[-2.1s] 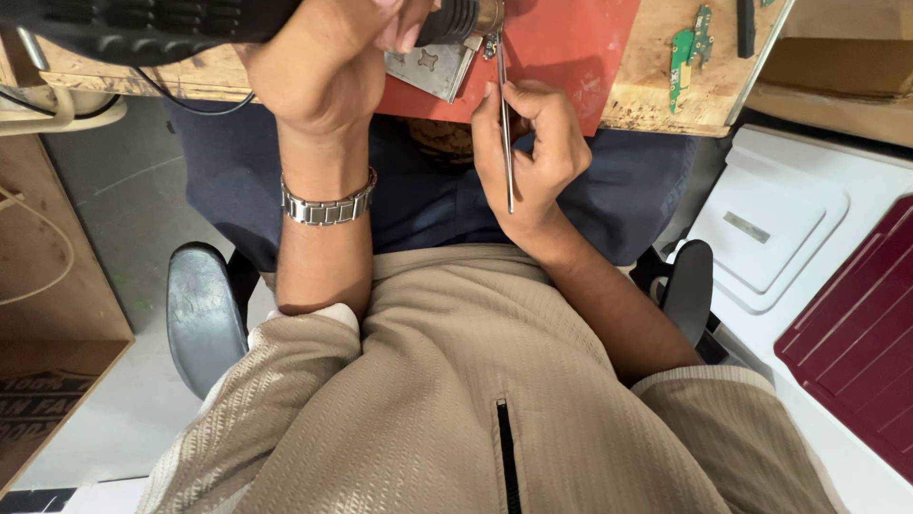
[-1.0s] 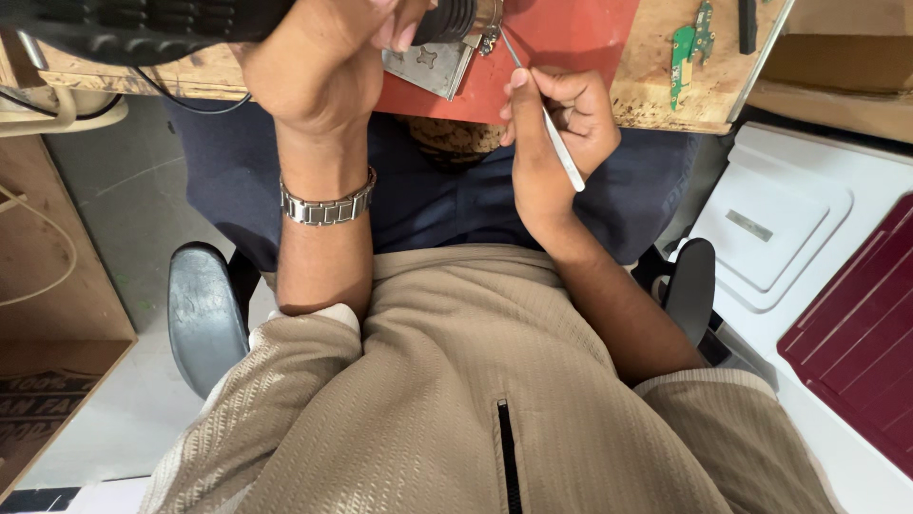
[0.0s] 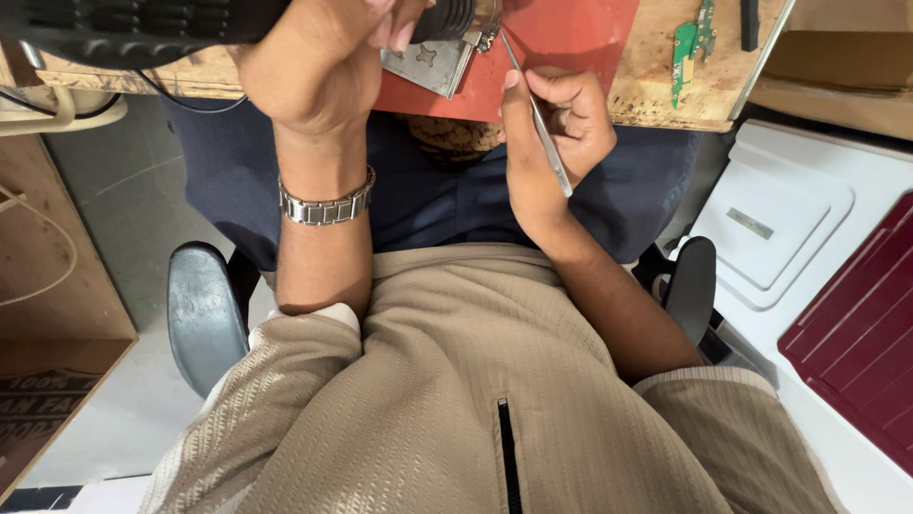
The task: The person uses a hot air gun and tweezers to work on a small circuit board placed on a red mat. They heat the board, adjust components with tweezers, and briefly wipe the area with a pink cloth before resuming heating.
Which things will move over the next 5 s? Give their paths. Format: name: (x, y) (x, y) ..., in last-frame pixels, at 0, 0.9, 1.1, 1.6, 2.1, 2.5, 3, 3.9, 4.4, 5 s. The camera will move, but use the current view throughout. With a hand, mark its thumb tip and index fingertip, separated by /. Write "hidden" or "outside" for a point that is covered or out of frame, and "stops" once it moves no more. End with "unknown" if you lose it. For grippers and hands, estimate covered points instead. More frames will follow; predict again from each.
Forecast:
black hot air gun: (235, 19) (233, 18) (235, 20) (236, 23) (235, 22) (234, 22) (255, 25) (252, 11) outside (259, 2)
metal tweezers: (536, 114) (522, 112) (518, 113) (517, 114) (519, 112) (514, 116) (512, 121) stops
left hand: outside/(379, 10) (356, 8)/(372, 26) (358, 10)/(377, 25) (360, 8)/(378, 19) (360, 8)/(382, 10) (364, 5)/(384, 7) outside/(415, 29) outside/(398, 37) (393, 1)/(362, 9) outside/(372, 28)
right hand: (510, 80)/(530, 89) (504, 83)/(523, 93) (500, 81)/(519, 91) (501, 81)/(519, 93) (503, 83)/(520, 95) (499, 81)/(518, 94) (497, 82)/(515, 95) (496, 84)/(515, 98) (504, 90)/(521, 106) (504, 89)/(522, 107)

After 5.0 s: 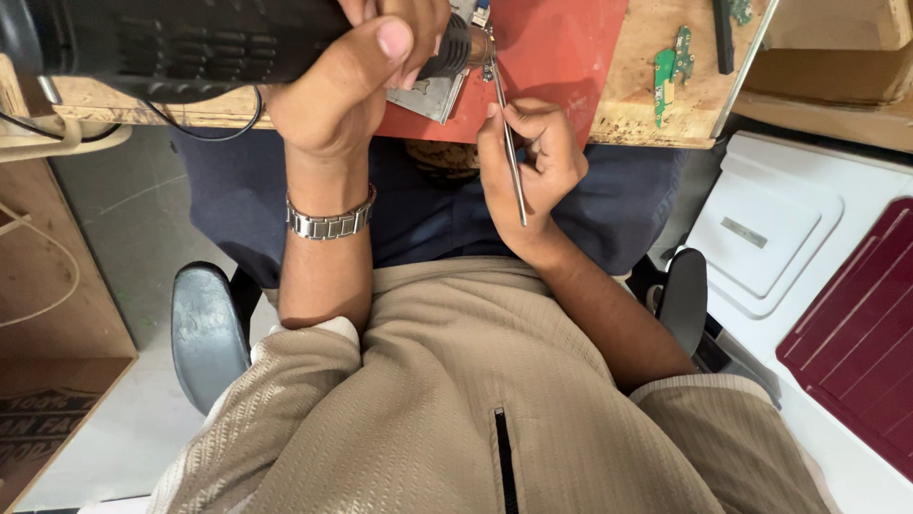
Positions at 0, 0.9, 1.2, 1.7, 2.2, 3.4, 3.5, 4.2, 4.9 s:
left hand: (395, 32)/(368, 58) (399, 28)/(372, 54) (405, 22)/(374, 47) (409, 27)/(374, 51) (401, 19)/(386, 54) (406, 16)/(403, 58) stops

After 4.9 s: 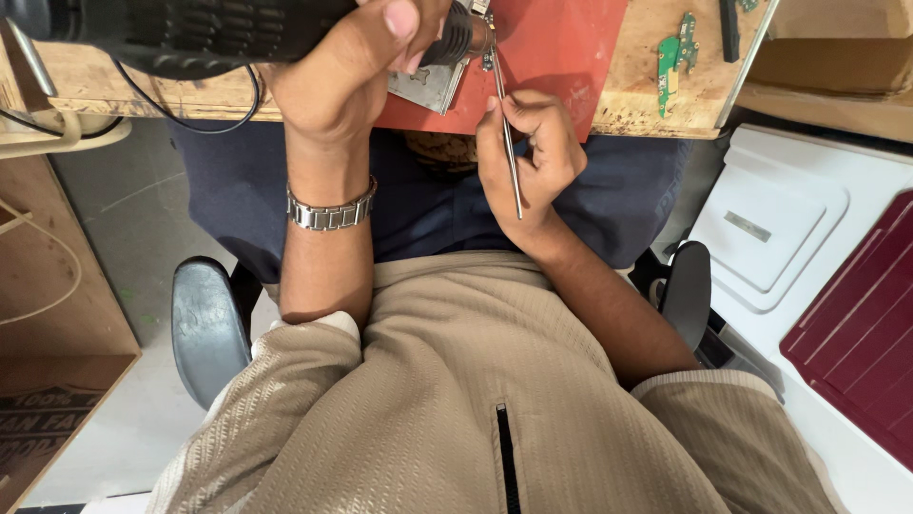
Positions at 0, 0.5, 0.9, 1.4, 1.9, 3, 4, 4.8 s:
black hot air gun: (271, 26) (273, 25) (272, 28) (273, 28) (273, 28) (252, 24) stops
metal tweezers: (508, 133) (513, 129) (507, 130) (506, 131) (559, 151) (622, 72) (655, 98) (600, 138)
left hand: (400, 7)/(400, 44) (398, 7)/(402, 44) (400, 10)/(403, 46) (400, 10)/(403, 42) (396, 9)/(400, 46) (387, 12)/(359, 30) (389, 2)/(379, 36) (385, 10)/(371, 38)
right hand: (492, 98)/(508, 113) (498, 96)/(513, 113) (490, 99)/(509, 109) (488, 100)/(507, 107) (541, 124)/(553, 113) (611, 73)/(607, 57) (627, 96)/(632, 94) (589, 111)/(604, 121)

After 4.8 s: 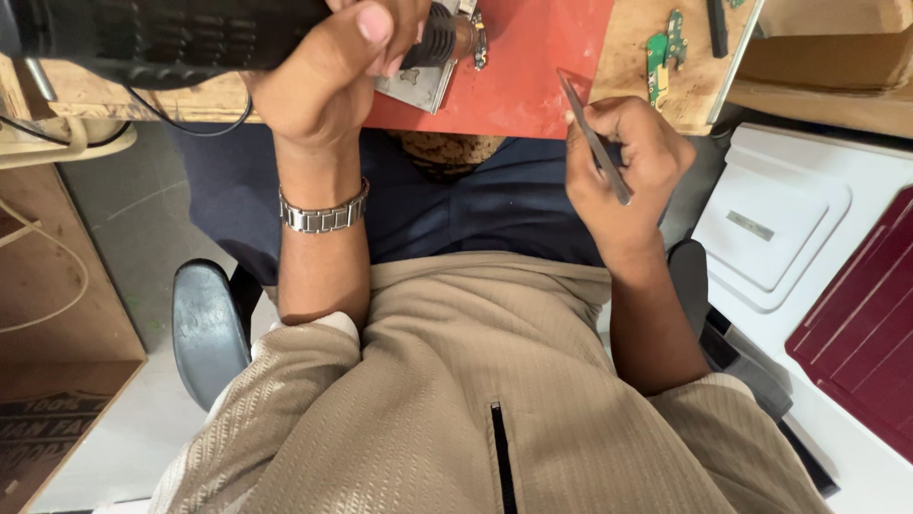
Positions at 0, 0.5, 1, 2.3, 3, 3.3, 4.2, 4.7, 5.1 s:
black hot air gun: (250, 31) (252, 35) (254, 39) (261, 45) (270, 45) (270, 45) (238, 57) (254, 72) (266, 83)
metal tweezers: (593, 138) (604, 142) (604, 114) (506, 132) (508, 130) (515, 130) (612, 89) (557, 102) (554, 107)
left hand: (376, 17)/(363, 44) (373, 21)/(351, 34) (375, 26)/(349, 38) (381, 31)/(352, 52) (387, 34)/(362, 50) (388, 32)/(359, 48) (217, 62)/(197, 57) unknown
right hand: (582, 112)/(597, 121) (570, 119)/(589, 127) (591, 111)/(599, 105) (492, 111)/(506, 110) (494, 113)/(508, 109) (502, 109)/(516, 108) (640, 97)/(633, 103) (544, 81)/(560, 82) (542, 92)/(562, 88)

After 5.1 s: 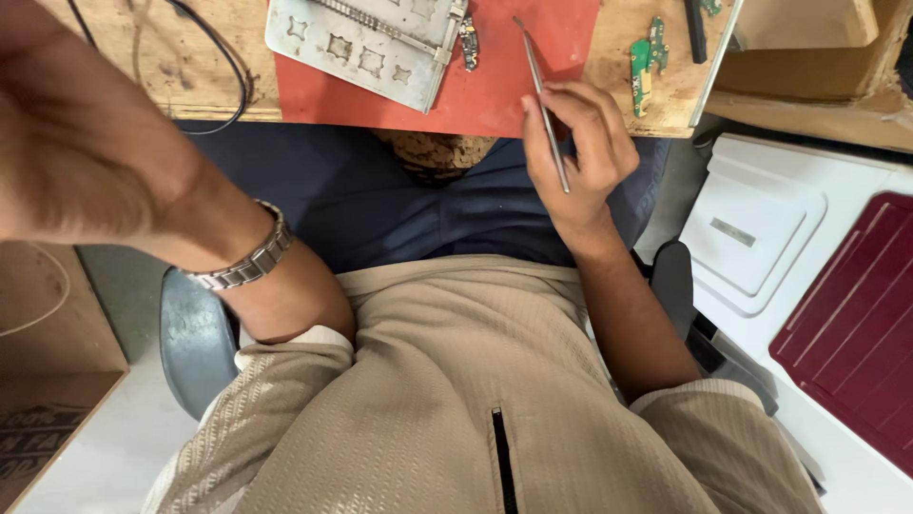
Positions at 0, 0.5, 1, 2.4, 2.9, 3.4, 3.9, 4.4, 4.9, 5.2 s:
black hot air gun: (256, 87) (270, 100) (383, 108) hidden hidden hidden hidden hidden hidden hidden
metal tweezers: (545, 111) (493, 213) (435, 220) hidden hidden hidden hidden hidden (472, 116) (476, 121)
pink cloth: hidden hidden (628, 23) (628, 23) (628, 23) outside (456, 29) (460, 34) (460, 33) (456, 39)
small dark circuit board: (469, 46) (469, 46) (469, 46) (469, 46) (469, 46) (469, 46) (469, 46) (469, 46) (453, 67) (446, 76)
silver metal circuit board holder: (365, 34) (365, 34) (365, 34) (365, 34) (365, 34) (365, 34) (340, 10) (343, 13) (352, 5) outside
right hand: (533, 96)/(552, 93) (426, 219)/(402, 195) (356, 269)/(393, 224) (537, 224)/(532, 231) outside outside (487, 93)/(464, 29) (500, 88)/(478, 34) (496, 92)/(465, 38) (493, 90)/(466, 58)

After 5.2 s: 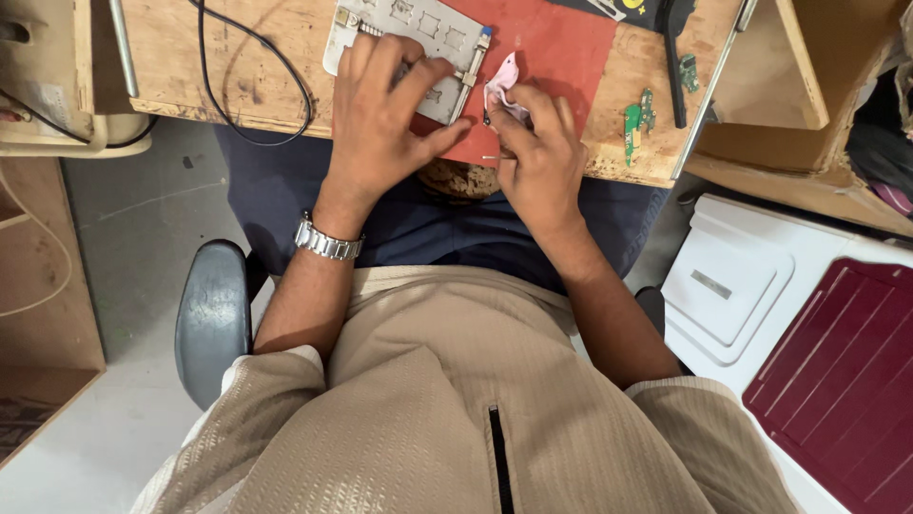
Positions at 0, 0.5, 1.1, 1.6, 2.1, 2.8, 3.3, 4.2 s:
metal tweezers: (495, 157) (528, 153) hidden hidden (476, 173) (659, 128) hidden hidden
pink cloth: (504, 86) (511, 102) (563, 138) (547, 144) (504, 97) (576, 131) (644, 83) (622, 87)
small dark circuit board: (486, 114) (485, 95) (490, 110) (479, 98) (480, 95) stops
silver metal circuit board holder: (408, 47) (399, 52) (397, 54) (397, 54) (410, 60) (391, 58) (398, 63) (398, 70)
left hand: (458, 130)/(443, 75) (476, 128)/(482, 63) (479, 129)/(468, 119) (451, 121)/(488, 60) (452, 119)/(470, 52) (465, 115)/(473, 30) (440, 120)/(444, 40) (419, 90)/(457, 58)
right hand: (510, 134)/(492, 106) (519, 112)/(521, 97) (597, 114)/(593, 108) (556, 110)/(565, 102) (502, 149)/(479, 111) (624, 119)/(616, 114) (658, 94)/(683, 54) (627, 86)/(636, 72)

